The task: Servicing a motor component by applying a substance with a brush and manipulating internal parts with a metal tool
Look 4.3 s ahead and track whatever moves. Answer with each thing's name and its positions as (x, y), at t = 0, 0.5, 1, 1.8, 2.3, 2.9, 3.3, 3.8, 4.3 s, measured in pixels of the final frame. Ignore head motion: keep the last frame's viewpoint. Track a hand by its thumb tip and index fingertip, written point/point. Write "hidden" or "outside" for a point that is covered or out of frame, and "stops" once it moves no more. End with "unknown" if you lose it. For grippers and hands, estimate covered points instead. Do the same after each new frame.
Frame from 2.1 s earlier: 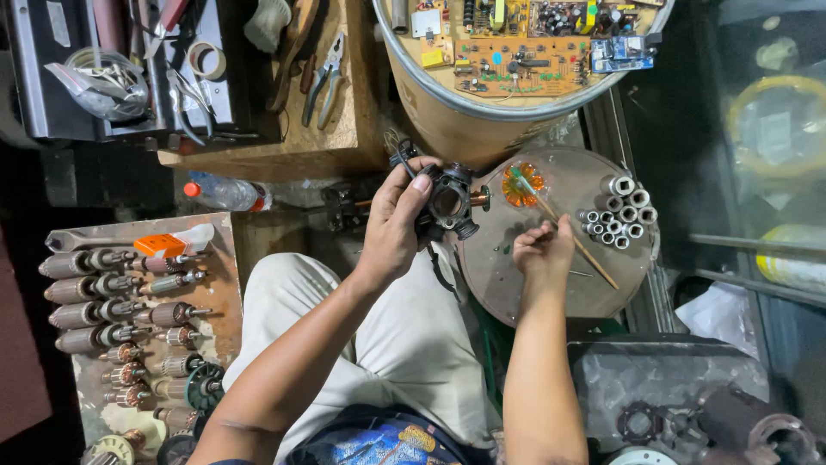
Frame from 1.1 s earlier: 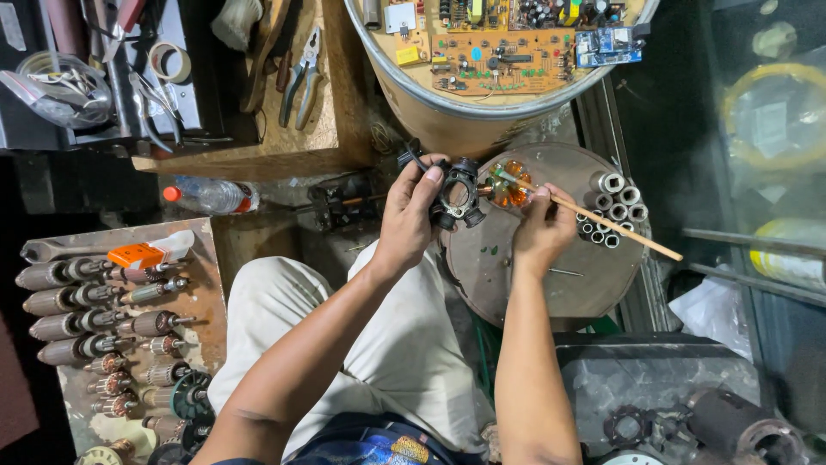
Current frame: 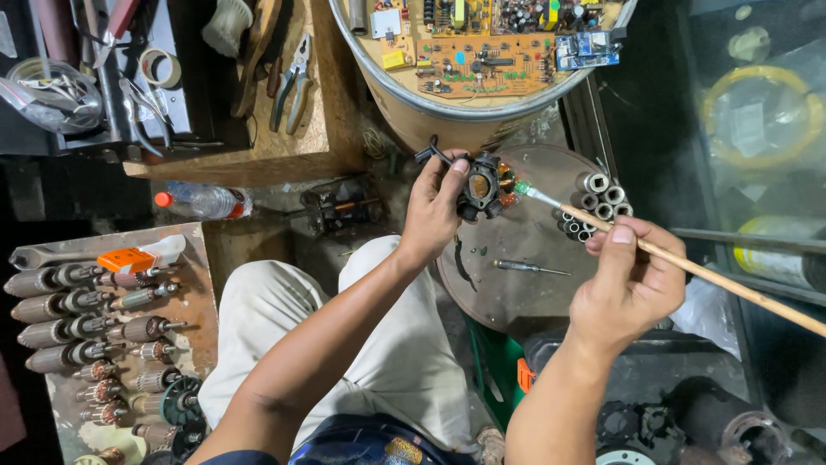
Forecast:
black motor stator with copper coil and wire: (478, 186) (482, 189) (480, 186) (475, 187) (472, 187) (474, 196) (479, 201) (402, 194) (331, 207)
long wooden paintbrush with green tip: (671, 258) (669, 265) (674, 270) (624, 217) (565, 207) (656, 233) (641, 227) (593, 221) (512, 227)
left hand: (461, 167)/(469, 156) (462, 164)/(469, 158) (460, 160)/(470, 155) (455, 159)/(464, 154) (451, 160)/(462, 153) (457, 177)/(468, 170) (463, 183)/(473, 173) (380, 180)/(394, 168) (304, 193)/(316, 175)
right hand: (623, 234)/(627, 227) (599, 223)/(599, 219) (606, 225)/(604, 223) (555, 195)/(557, 189) (525, 189)/(521, 183) (629, 222)/(630, 217) (617, 218)/(612, 212) (537, 205)/(536, 197) (458, 206)/(461, 199)

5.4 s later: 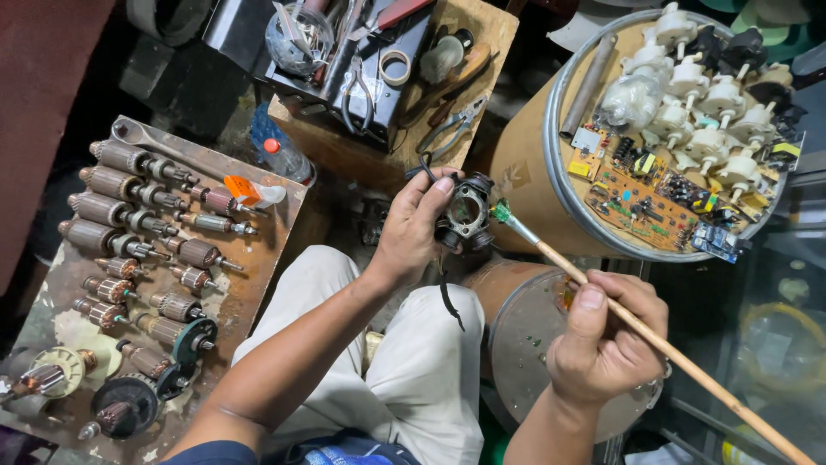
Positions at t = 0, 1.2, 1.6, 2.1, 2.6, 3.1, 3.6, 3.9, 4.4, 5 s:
black motor stator with copper coil and wire: (465, 211) (462, 194) (464, 195) (465, 200) (470, 218) (464, 220) (467, 184) stops
long wooden paintbrush with green tip: (645, 332) (623, 382) (601, 378) (604, 385) (720, 246) (709, 206) (659, 296) (611, 281) (608, 294) (632, 355)
left hand: (444, 184)/(461, 177) (432, 165)/(457, 176) (435, 168)/(458, 176) (441, 174)/(459, 167) (455, 190)/(473, 181) (449, 189)/(471, 185) (443, 149)/(466, 152) (446, 144)/(468, 145) (445, 151)/(462, 143) (446, 161)/(461, 151)
right hand: (594, 290)/(603, 284) (563, 310)/(572, 302) (547, 306)/(555, 294) (552, 312)/(561, 304) (695, 215)/(694, 212) (687, 181)/(687, 181) (637, 259)/(625, 263) (601, 249)/(589, 261) (593, 252)/(581, 266) (566, 271)/(582, 271)

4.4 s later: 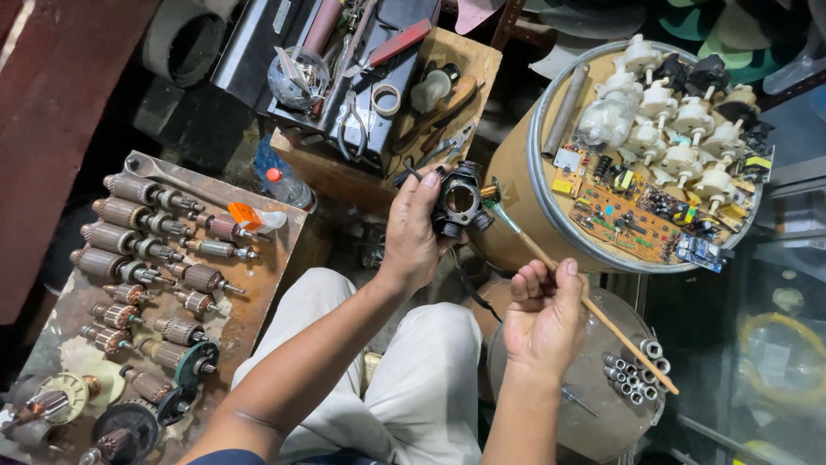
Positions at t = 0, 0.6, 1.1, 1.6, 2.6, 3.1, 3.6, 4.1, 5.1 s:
black motor stator with copper coil and wire: (460, 200) (459, 204) (458, 210) (464, 214) (537, 255) (538, 259) (531, 259) (507, 260) (410, 252)
long wooden paintbrush with green tip: (581, 296) hidden hidden (618, 329) (619, 363) (596, 350) (603, 362) stops
small thin metal pick: hidden hidden hidden hidden hidden hidden hidden (542, 275) (460, 266)
left hand: (434, 175)/(449, 168) (435, 184)/(448, 175) (440, 193)/(446, 179) (447, 197)/(455, 185) (526, 226)/(534, 222) (526, 231)/(534, 227) (519, 228)/(528, 226) (496, 226)/(511, 221) (387, 216)/(411, 206)
right hand: (576, 266)/(565, 280) (549, 281)/(563, 281) (549, 273)/(565, 267) (595, 274)/(608, 272) (596, 348)/(591, 351) (581, 336)/(573, 338) (593, 340)/(572, 340) (529, 288)/(549, 263) (460, 274)/(454, 265)

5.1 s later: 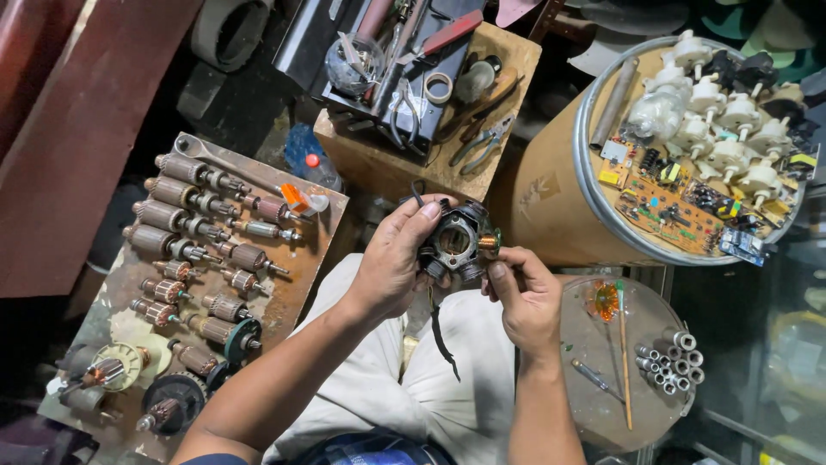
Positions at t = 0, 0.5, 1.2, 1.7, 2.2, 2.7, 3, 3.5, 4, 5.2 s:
black motor stator with copper coil and wire: (454, 240) (412, 248) (399, 277) (413, 303) (412, 295) (420, 300) (421, 296) (421, 293) (418, 292) (416, 298)
small thin metal pick: (496, 258) (462, 268) (447, 315) (471, 294) (467, 326) (470, 321) (477, 323) (469, 333) (465, 330) (478, 321)
left hand: (435, 204)/(455, 197) (388, 216)/(408, 207) (383, 245)/(397, 229) (397, 268)/(416, 259) (400, 262)/(415, 248) (409, 263)/(428, 259) (410, 263)/(423, 252) (405, 258)/(420, 249) (400, 255)/(419, 247) (398, 270)/(418, 258)
right hand: (495, 265)/(489, 257) (466, 282)/(461, 267) (459, 324)/(454, 313) (486, 301)/(476, 293) (484, 337)/(473, 328) (480, 327)/(473, 322) (494, 335)/(482, 328) (486, 342)/(475, 336) (483, 340)/(472, 337) (493, 339)/(493, 331)

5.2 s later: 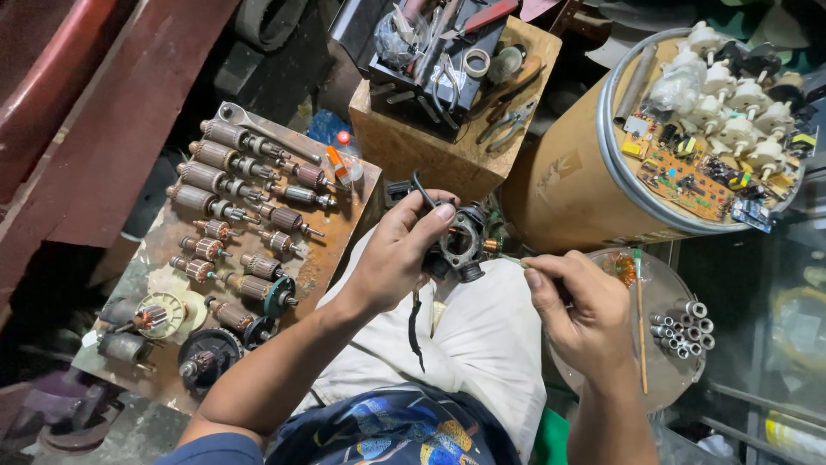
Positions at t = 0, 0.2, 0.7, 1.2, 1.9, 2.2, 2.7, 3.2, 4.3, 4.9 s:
black motor stator with copper coil and wire: (458, 242) (461, 256) (461, 255) (461, 255) (459, 256) (457, 261) (463, 262) (460, 263) stops
left hand: (444, 213)/(459, 207) (450, 219)/(466, 219) (450, 217)/(462, 215) (452, 223)/(469, 224) (445, 221)/(466, 220) (449, 225)/(466, 224) (454, 221)/(467, 218) (450, 219)/(464, 217) (444, 230)/(463, 228) (446, 228)/(458, 224)
right hand: (530, 276)/(530, 269) (533, 257)/(524, 252) (532, 264)/(521, 260) (529, 280)/(526, 273) (513, 288)/(508, 280) (528, 275)/(524, 270) (536, 270)/(525, 266) (535, 268)/(525, 266) (516, 283)/(512, 278) (529, 267)/(521, 259)

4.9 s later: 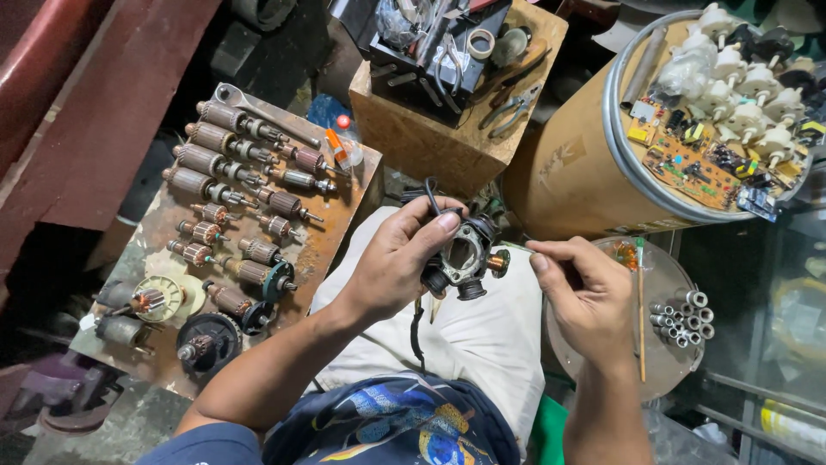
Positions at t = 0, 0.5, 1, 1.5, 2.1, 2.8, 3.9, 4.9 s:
small thin metal pick: (519, 248) (517, 252) (518, 259) (513, 266) (516, 251) (508, 263) (505, 267) (506, 270)
right hand: (535, 257)/(527, 249) (535, 262)/(524, 256) (532, 266)/(523, 261) (528, 274)/(518, 271) (534, 261)/(525, 258) (523, 271)/(513, 268) (512, 271)/(505, 270) (517, 275)/(511, 273)

